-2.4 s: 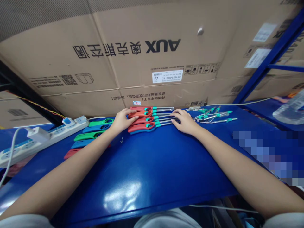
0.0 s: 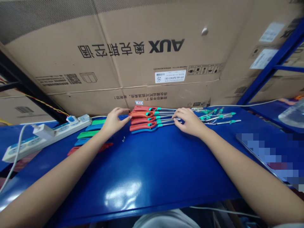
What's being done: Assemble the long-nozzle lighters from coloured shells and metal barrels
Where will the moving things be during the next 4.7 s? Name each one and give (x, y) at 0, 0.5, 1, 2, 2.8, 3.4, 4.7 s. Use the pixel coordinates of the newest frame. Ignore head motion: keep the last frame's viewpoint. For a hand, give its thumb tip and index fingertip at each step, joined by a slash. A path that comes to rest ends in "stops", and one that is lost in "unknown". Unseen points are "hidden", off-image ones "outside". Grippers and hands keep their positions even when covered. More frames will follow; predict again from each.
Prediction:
green shell half: (99, 122) (105, 120) (109, 119) (156, 147) (155, 143) (154, 144) (154, 155)
right hand: (175, 120)/(173, 121) (170, 128)/(169, 130) (169, 128)/(167, 130) (163, 149)/(167, 149) (167, 140)/(166, 133) (167, 139)/(168, 136) (170, 150)/(168, 147)

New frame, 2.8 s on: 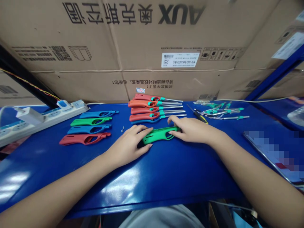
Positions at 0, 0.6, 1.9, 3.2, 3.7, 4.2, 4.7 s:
green shell half: (159, 136) (158, 138) (158, 149) (158, 147) (158, 142) (158, 144) (151, 144)
green shell half: (159, 133) (158, 135) (157, 134) (156, 132) (151, 131) stops
metal barrel with wires and teal collar: hidden hidden hidden hidden (224, 112) (224, 112) (202, 107)
left hand: (152, 145)/(154, 130) (152, 146)/(153, 132) (152, 142)/(157, 138) (157, 154)/(161, 140) (149, 146)/(153, 140) (150, 147)/(153, 142) (149, 139)/(151, 121)
right hand: (171, 133)/(170, 126) (171, 132)/(172, 129) (173, 144)/(171, 141) (164, 137)/(165, 138) (219, 112)/(215, 110) (219, 111)/(217, 110) (193, 107)/(190, 108)

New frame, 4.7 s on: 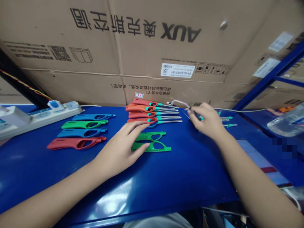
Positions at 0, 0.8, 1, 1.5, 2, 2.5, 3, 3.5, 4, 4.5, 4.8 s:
metal barrel with wires and teal collar: (197, 114) (164, 142) (165, 143) (162, 146) (161, 147) (159, 145) (173, 142) (175, 147) stops
left hand: (148, 144)/(150, 126) (150, 147)/(154, 142) (151, 147)/(155, 142) (154, 151)/(156, 148) (154, 152)/(156, 150) (157, 150)/(156, 150) (150, 146)/(156, 141) (149, 145)/(155, 142) (151, 148)/(154, 145) stops
right hand: (190, 114)/(186, 115) (161, 146)/(159, 144) (162, 146)/(159, 143) (165, 145)/(161, 144) (164, 146)/(160, 145) (168, 145)/(154, 145) (171, 144)/(164, 143) (174, 148)/(171, 149) (174, 148)/(175, 150) (174, 146)/(175, 151) (174, 145)/(173, 148)

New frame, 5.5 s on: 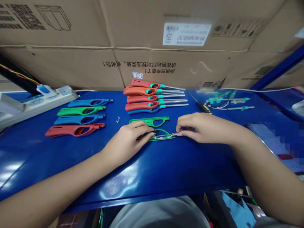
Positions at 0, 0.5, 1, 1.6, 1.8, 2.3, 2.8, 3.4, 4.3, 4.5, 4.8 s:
left hand: (154, 135)/(156, 132) (155, 135)/(157, 133) (153, 133)/(156, 131) (154, 133)/(156, 132) (153, 133)/(155, 132) (152, 133)/(155, 132) (149, 134)/(154, 132) (147, 135)/(151, 134) (149, 138)/(150, 138) stops
right hand: (182, 133)/(180, 136) (182, 132)/(181, 136) (180, 132)/(179, 136) (179, 132)/(180, 136) (178, 132)/(179, 137) (178, 133)/(178, 138) (166, 139)/(163, 136) (166, 140)/(167, 138) stops

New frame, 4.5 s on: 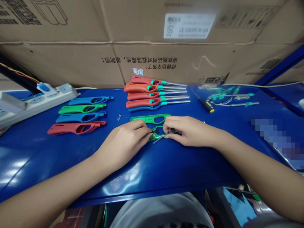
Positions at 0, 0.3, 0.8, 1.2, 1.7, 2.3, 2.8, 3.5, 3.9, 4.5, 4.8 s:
left hand: (150, 135)/(151, 135) (150, 133)/(150, 134) (151, 133)/(150, 131) (150, 130)/(150, 129) (150, 130)/(151, 129) (150, 131)/(149, 130) (155, 139)/(157, 132) stops
right hand: (167, 136)/(168, 135) (167, 136)/(168, 135) (168, 135)/(168, 134) (168, 135)/(168, 135) (168, 136)/(168, 135) (168, 135)/(168, 135) (165, 131)/(164, 129) stops

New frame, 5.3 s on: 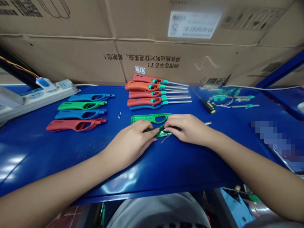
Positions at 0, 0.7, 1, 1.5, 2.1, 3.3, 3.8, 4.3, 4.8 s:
metal barrel with wires and teal collar: (181, 129) (180, 132) (179, 131) (179, 132) (182, 131) (189, 130) stops
left hand: (156, 139)/(161, 131) (152, 139)/(159, 131) (152, 139)/(162, 136) (151, 140)/(162, 137) (150, 139)/(160, 136) (150, 136)/(157, 131) stops
right hand: (165, 129)/(167, 132) (172, 137)/(172, 136) (171, 136)/(170, 136) (170, 137)/(169, 136) (172, 134)/(169, 132) (220, 104)/(214, 99) (215, 101)/(213, 99) (219, 101)/(215, 99) (222, 102)/(218, 98)

